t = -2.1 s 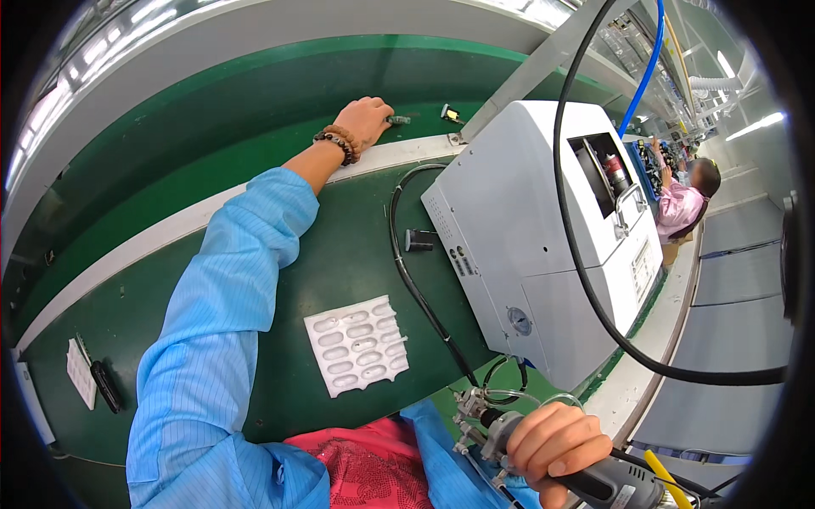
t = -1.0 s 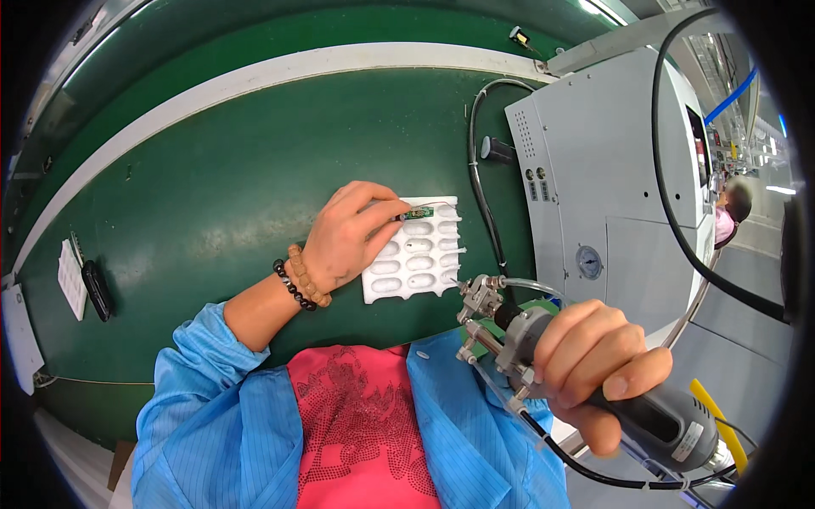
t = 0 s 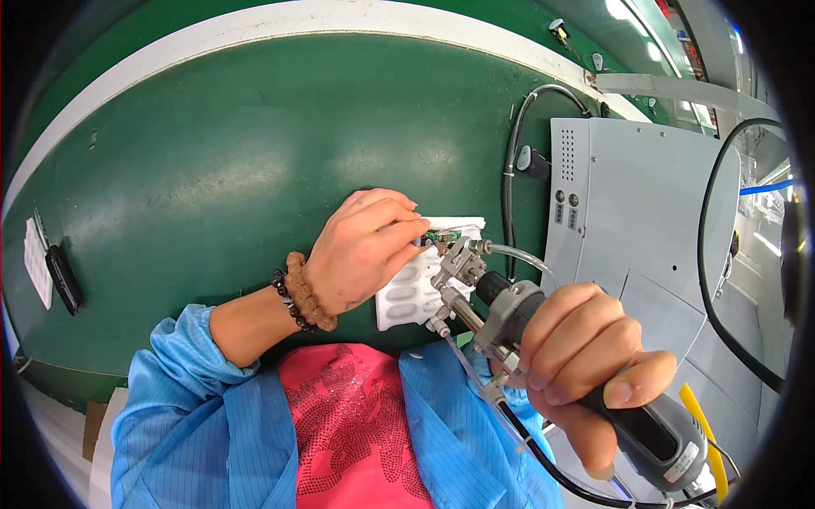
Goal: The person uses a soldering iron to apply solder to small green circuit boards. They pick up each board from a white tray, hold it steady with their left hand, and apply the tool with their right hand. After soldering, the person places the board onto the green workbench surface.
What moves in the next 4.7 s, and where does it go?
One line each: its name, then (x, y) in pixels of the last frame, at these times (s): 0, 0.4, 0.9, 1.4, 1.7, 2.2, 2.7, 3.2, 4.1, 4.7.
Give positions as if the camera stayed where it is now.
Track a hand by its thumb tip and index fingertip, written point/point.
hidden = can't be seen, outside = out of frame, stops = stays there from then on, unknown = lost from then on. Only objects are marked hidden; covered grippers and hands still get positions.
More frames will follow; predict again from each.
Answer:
gray corded electric screwdriver-like tool: (592, 379) (597, 372) (619, 450) (612, 451) (619, 437) (610, 442) (601, 453) (598, 410) (611, 385) (618, 454)
small green circuit board assembly: (434, 238) (431, 242) (471, 288) (166, 13) hidden hidden hidden hidden hidden hidden
small green circuit board assembly: (559, 31) (559, 31) (559, 31) (559, 31) (511, 15) (477, 94) (424, 230) (436, 240) (432, 246) (428, 214)
left hand: (413, 251)/(424, 228) (412, 251)/(424, 229) (414, 255)/(420, 226) outside (514, 10)/(534, 4) (485, 114)/(499, 93) (407, 255)/(425, 236) (411, 257)/(424, 234) (414, 263)/(426, 238) (405, 239)/(409, 212)
right hand: (577, 483)/(614, 399) (587, 472)/(615, 380) outside/(641, 472) (586, 497)/(613, 451) (592, 492)/(618, 446) (585, 491)/(611, 447) (570, 508)/(604, 461) (566, 493)/(608, 415) (570, 484)/(621, 386) outside/(637, 468)

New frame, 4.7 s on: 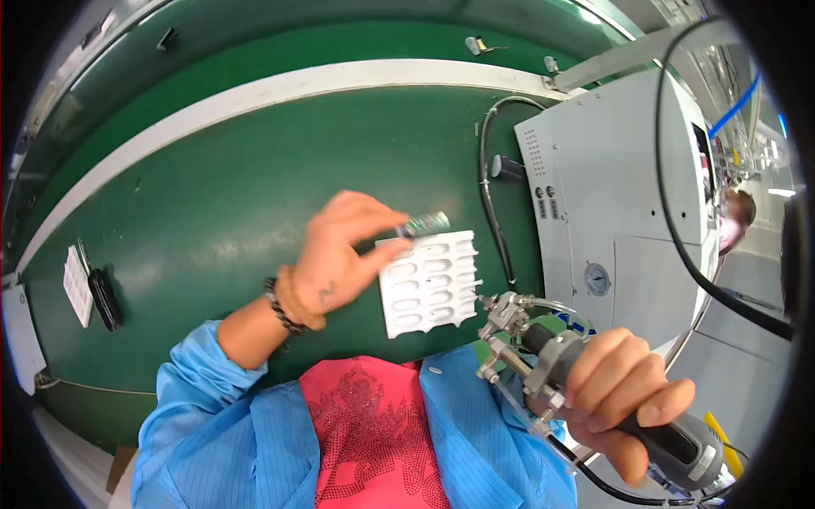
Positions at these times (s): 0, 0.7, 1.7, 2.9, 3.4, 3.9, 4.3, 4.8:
gray corded electric screwdriver-like tool: (618, 401) (636, 403) (603, 390) (550, 297) (604, 383) (610, 420) (619, 404) (623, 401)
small green circuit board assembly: (423, 225) (219, 21) stops
small green circuit board assembly: (476, 46) (479, 40) (436, 253) (424, 246) (430, 249) (380, 93) (273, 27) (273, 27)
small green circuit board assembly: (551, 64) (551, 64) (551, 64) (551, 64) (551, 64) (551, 64) (551, 64) (497, 42)
left hand: (397, 239)/(398, 216) (460, 51)/(468, 39) (412, 261)/(417, 242) (415, 264)/(424, 242) (415, 261)/(424, 240) (360, 102)/(349, 86) (471, 45)/(462, 37) (472, 49)/(485, 34)
right hand: (618, 488)/(645, 414) (622, 478)/(645, 416) (585, 469)/(610, 397) (551, 402)/(566, 300) (621, 483)/(652, 404) (608, 487)/(634, 425) (608, 463)/(630, 406) (615, 461)/(636, 401)

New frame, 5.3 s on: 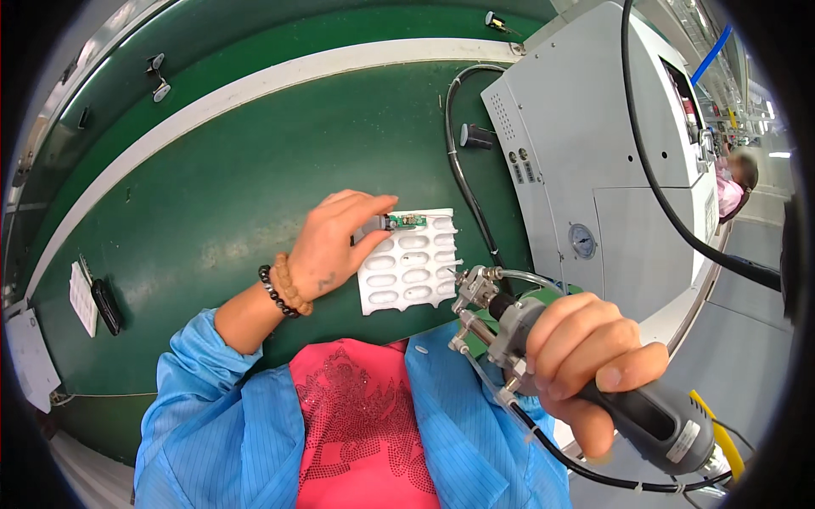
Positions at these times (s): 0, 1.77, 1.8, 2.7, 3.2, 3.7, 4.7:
gray corded electric screwdriver-like tool: (596, 375) (460, 210) (457, 210) (614, 411) (621, 379) (626, 361) (584, 352)
small green circuit board assembly: (401, 221) (395, 225) (395, 226) (253, 57) (149, 57) stops
small green circuit board assembly: (495, 22) (495, 22) (495, 22) (495, 22) (495, 22) (445, 21) (404, 229)
left hand: (382, 235)/(394, 202) (386, 244)/(391, 222) (387, 245)/(391, 223) (246, 73)/(234, 57) (408, 22)/(421, 1) (431, 31)/(435, 20) (393, 244)/(402, 218)
right hand: (577, 467)/(607, 380) (436, 325)/(471, 209) (429, 327)/(468, 209) (599, 488)/(619, 413) (602, 471)/(624, 391) (612, 461)/(633, 375) (588, 460)/(608, 358)

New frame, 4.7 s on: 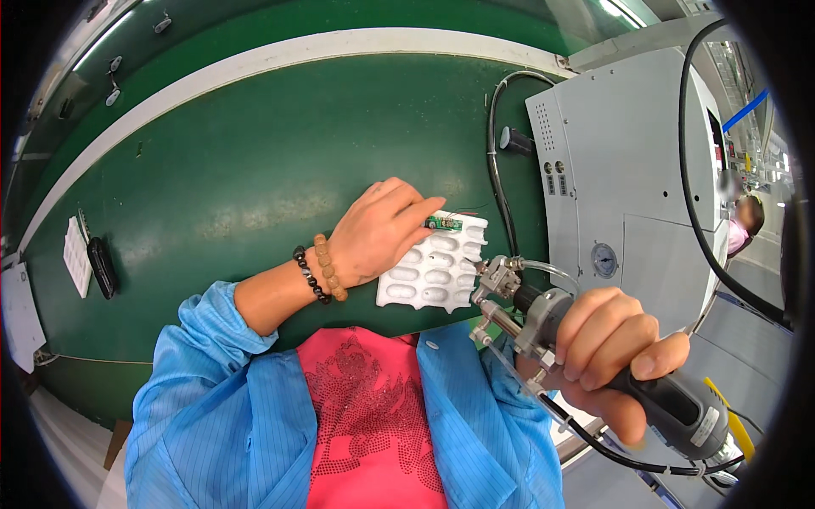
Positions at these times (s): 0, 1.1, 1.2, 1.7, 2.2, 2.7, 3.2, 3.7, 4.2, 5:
gray corded electric screwdriver-like tool: (618, 363) (554, 265) (554, 270) (627, 410) (608, 421) (603, 423) (576, 416) (556, 410) (543, 411) (570, 304)
white molded plastic tray: (433, 261) (433, 261) (433, 261) (433, 261) (433, 261) (431, 257) (422, 259) (414, 257) stops
small green circuit board assembly: (442, 224) (424, 217) (424, 219) (437, 226) (416, 172) outside stops
left hand: (423, 236)/(437, 212) (418, 240)/(429, 217) (419, 240)/(430, 217) (423, 235)/(428, 215) (402, 176)/(399, 156) (427, 301)/(442, 271) (422, 286)/(424, 266) (420, 277)/(420, 264) (416, 276)/(415, 269) (420, 271)/(418, 262)
right hand: (612, 456)/(637, 370) (552, 368)/(570, 263) (551, 366)/(569, 264) (631, 495)/(657, 419) (596, 488)/(621, 414) (583, 484)/(609, 415) (537, 469)/(574, 408) (510, 448)/(547, 396) (505, 465)/(530, 391) (534, 370)/(574, 266)

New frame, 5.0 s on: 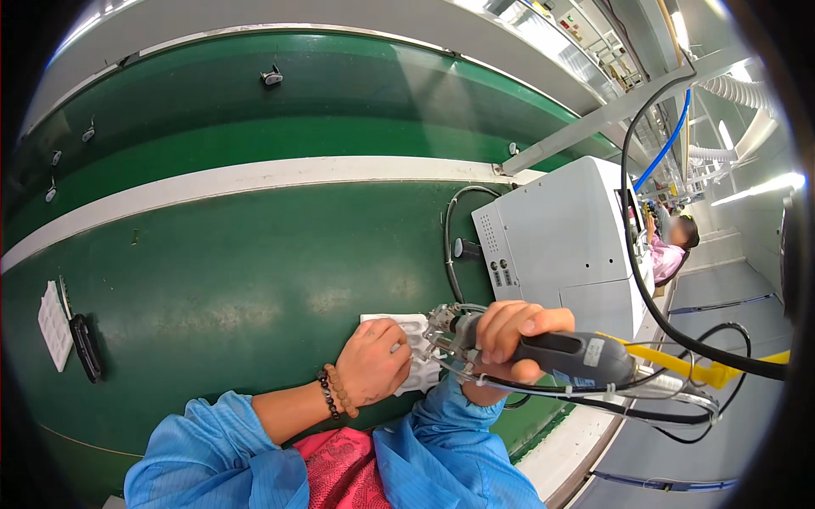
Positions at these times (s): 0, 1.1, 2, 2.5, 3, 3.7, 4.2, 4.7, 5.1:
gray corded electric screwdriver-like tool: (535, 347) (528, 350) (531, 355) (529, 355) (537, 357) (547, 359) (540, 354) (544, 362) (549, 371)
left hand: (406, 364)/(404, 357) (407, 364)/(405, 358) (406, 364)/(405, 358) (406, 364)/(405, 358) (407, 364)/(405, 357) (404, 357)/(401, 351) (404, 359)/(403, 352) (409, 364)/(409, 354) (412, 202)/(421, 180)

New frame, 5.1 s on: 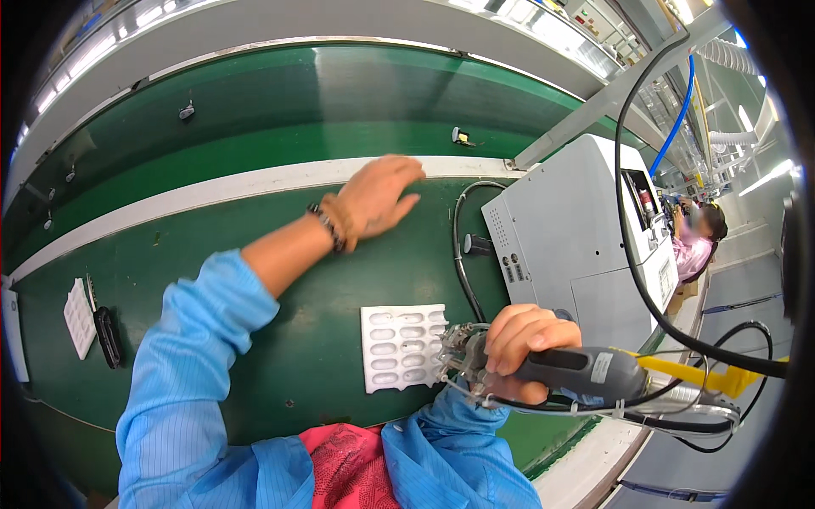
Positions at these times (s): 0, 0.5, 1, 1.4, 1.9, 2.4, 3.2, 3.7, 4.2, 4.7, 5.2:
gray corded electric screwdriver-like tool: (541, 364) (564, 353) (558, 369) (556, 381) (541, 351) (517, 340) (497, 333) (480, 328) (559, 363) (556, 357) (570, 367)
small green circuit board assembly: (461, 136) (453, 143) (421, 223) (412, 316) (404, 314) (396, 313) (396, 313) (395, 314) (397, 312) (399, 316) (331, 137)
left hand: (413, 200)/(420, 177) (449, 150)/(454, 137) (409, 237)/(410, 217) (394, 325)/(400, 307) (393, 327)/(395, 308) (399, 332)/(400, 312) (398, 332)/(401, 314) (399, 332)/(402, 314) (397, 331)/(398, 312) (399, 326)/(398, 309) (344, 160)/(322, 143)
right hand: (530, 407)/(538, 342) (560, 406)/(568, 340) (549, 425)/(566, 354) (545, 434)/(562, 363) (522, 398)/(541, 328) (546, 407)/(529, 330) (523, 405)/(508, 321) (498, 402)/(486, 317) (613, 434)/(592, 362) (592, 413)/(571, 346) (595, 415)/(574, 352)

